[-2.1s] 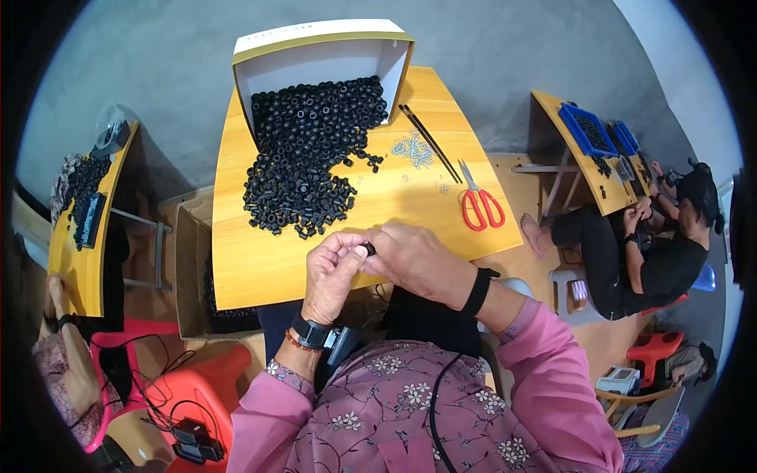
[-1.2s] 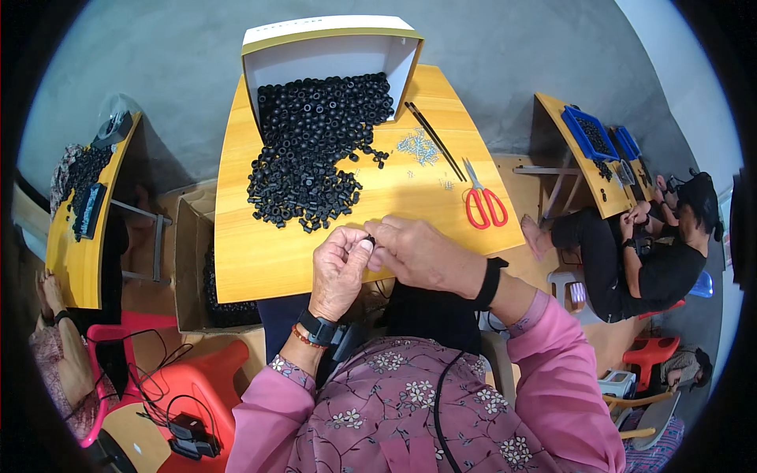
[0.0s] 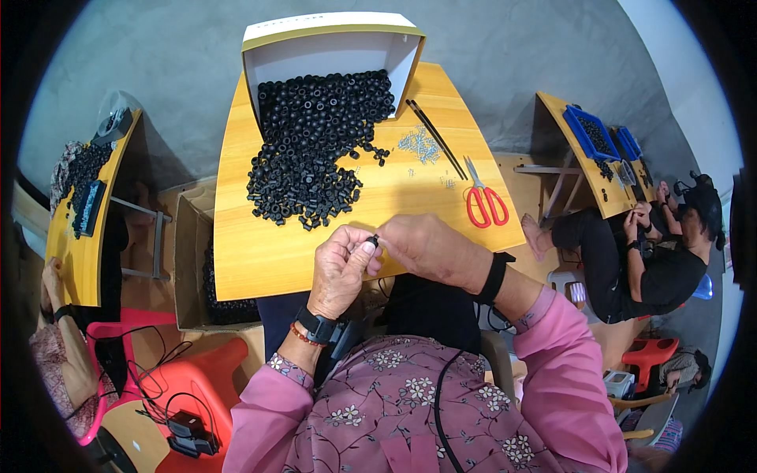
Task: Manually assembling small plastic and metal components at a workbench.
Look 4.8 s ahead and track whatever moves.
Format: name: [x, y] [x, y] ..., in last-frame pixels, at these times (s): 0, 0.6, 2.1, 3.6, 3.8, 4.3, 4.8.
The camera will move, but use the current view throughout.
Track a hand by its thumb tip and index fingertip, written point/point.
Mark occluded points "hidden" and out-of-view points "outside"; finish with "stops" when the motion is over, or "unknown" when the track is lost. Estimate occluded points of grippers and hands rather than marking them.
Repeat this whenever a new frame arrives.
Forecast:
right hand: [386, 249]/[394, 246] [389, 256]/[400, 250] [373, 265]/[372, 242] [371, 255]/[376, 241] [374, 257]/[384, 244] [380, 242]/[373, 232] [377, 253]/[384, 246]

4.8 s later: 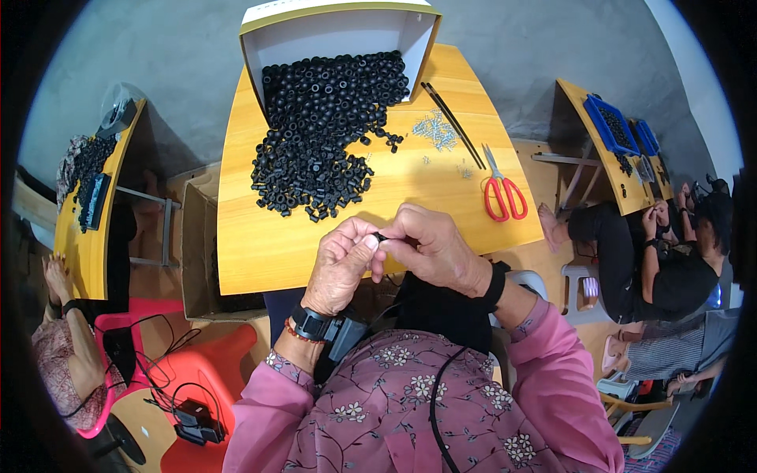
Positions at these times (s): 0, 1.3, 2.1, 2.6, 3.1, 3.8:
right hand: [388, 248]/[395, 241] [393, 238]/[384, 226] [397, 233]/[390, 219] [396, 232]/[389, 220] [393, 234]/[388, 222] [396, 244]/[378, 213]

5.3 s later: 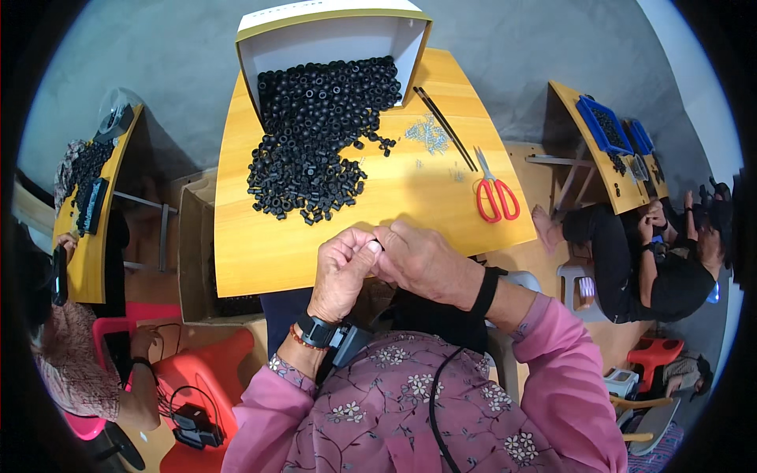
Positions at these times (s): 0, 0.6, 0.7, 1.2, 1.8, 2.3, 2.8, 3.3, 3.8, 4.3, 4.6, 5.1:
black round plastic cap assembly: [378, 244] [382, 243] [382, 241] [384, 240] [387, 238] [380, 242] [381, 238] [380, 240] [368, 234] [364, 238] [366, 236] hidden
left hand: [372, 242]/[379, 245] [373, 239]/[378, 243] [373, 238]/[379, 244] [374, 239]/[377, 250] [373, 234]/[383, 237] [373, 238]/[378, 244] [372, 235]/[379, 243] [374, 239]/[385, 250] [362, 233]/[371, 242] [354, 231]/[364, 250] [359, 234]/[367, 244] [213, 230]/[216, 231]
right hand: [380, 261]/[382, 242] [382, 259]/[376, 227] [383, 258]/[375, 228] [381, 259]/[386, 244] [387, 255]/[397, 239] [379, 261]/[376, 232] [383, 252]/[397, 242] [383, 257]/[387, 240] [381, 253]/[376, 228] [375, 162]/[366, 154] [377, 169]/[376, 167] [432, 232]/[438, 229]

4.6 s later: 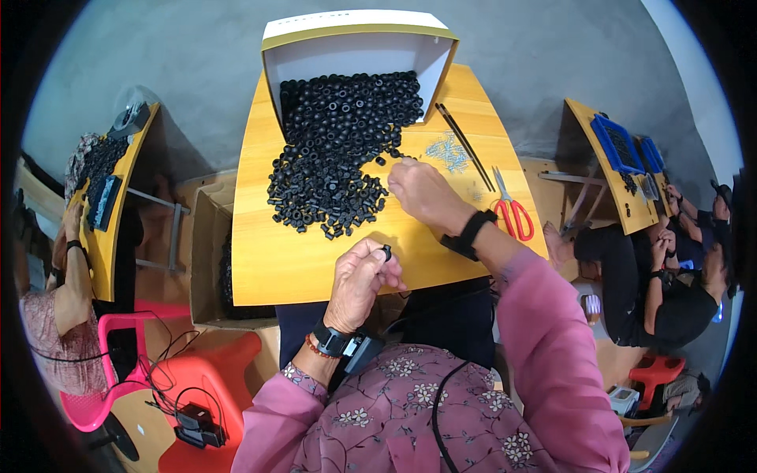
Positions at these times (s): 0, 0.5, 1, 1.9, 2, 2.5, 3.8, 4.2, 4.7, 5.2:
black round plastic cap: hidden hidden hidden [380, 174] [384, 168] [403, 224] [399, 254] stops
left hand: [379, 250]/[386, 260] [235, 240]/[237, 241] [279, 208]/[270, 184] [374, 179]/[379, 171] [376, 175]/[382, 166] [402, 236]/[401, 219] [401, 261]/[392, 253] stops
right hand: [397, 185]/[396, 183] [449, 250]/[454, 248] [444, 254]/[448, 251] [441, 265]/[447, 261] [441, 265]/[446, 261] [445, 257]/[442, 252] [414, 257]/[402, 249] [421, 251]/[411, 239] [418, 238]/[407, 233] [413, 175]/[409, 171]

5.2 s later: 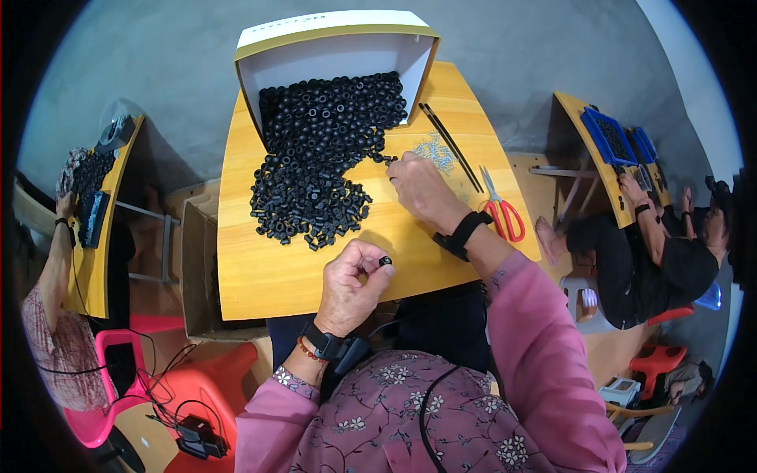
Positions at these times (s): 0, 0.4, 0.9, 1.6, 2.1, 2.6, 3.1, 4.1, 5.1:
small black plastic insert: [392, 179] [394, 198] [397, 225] [394, 250] [387, 254] [386, 256] [386, 257] hidden hidden
right hand: [396, 179]/[392, 175] [399, 222]/[401, 220] [408, 230]/[405, 228] [400, 254]/[394, 246] [393, 254]/[387, 250] [394, 255]/[388, 251] [393, 259]/[388, 252] [398, 264]/[383, 255] [396, 271]/[383, 262]

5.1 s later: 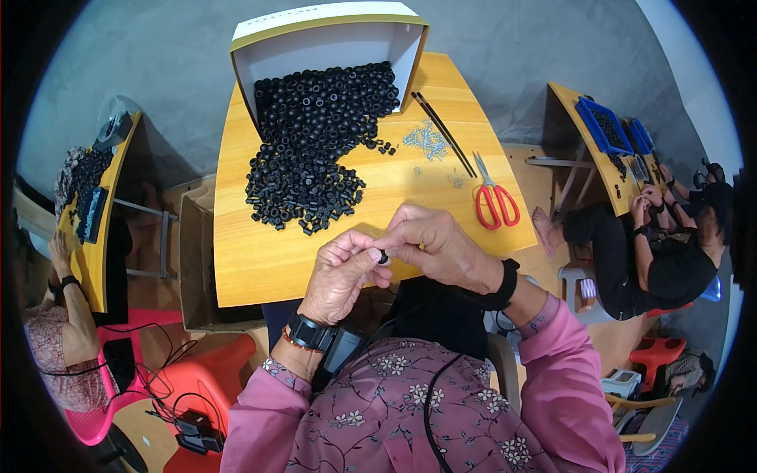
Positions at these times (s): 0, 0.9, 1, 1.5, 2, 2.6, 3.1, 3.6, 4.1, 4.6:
black round plastic cap: [382, 257] [383, 250] [385, 250] [386, 255] [381, 252] [344, 231] [156, 264] hidden hidden hidden
left hand: [373, 252]/[377, 247] [373, 247]/[379, 242] [375, 248]/[380, 242] [383, 254]/[385, 250] [376, 249]/[379, 246] [340, 238]/[336, 228] [162, 261]/[154, 261] [166, 265]/[161, 267] [303, 232]/[298, 215] [371, 259]/[370, 228]
right hand: [390, 254]/[377, 245] [384, 265]/[383, 242] [386, 264]/[383, 240] [390, 265]/[393, 250] [383, 266]/[378, 244] [400, 162]/[395, 146] [364, 172]/[347, 156] [375, 147]/[356, 125] [376, 178]/[365, 152] [392, 186]/[378, 169]

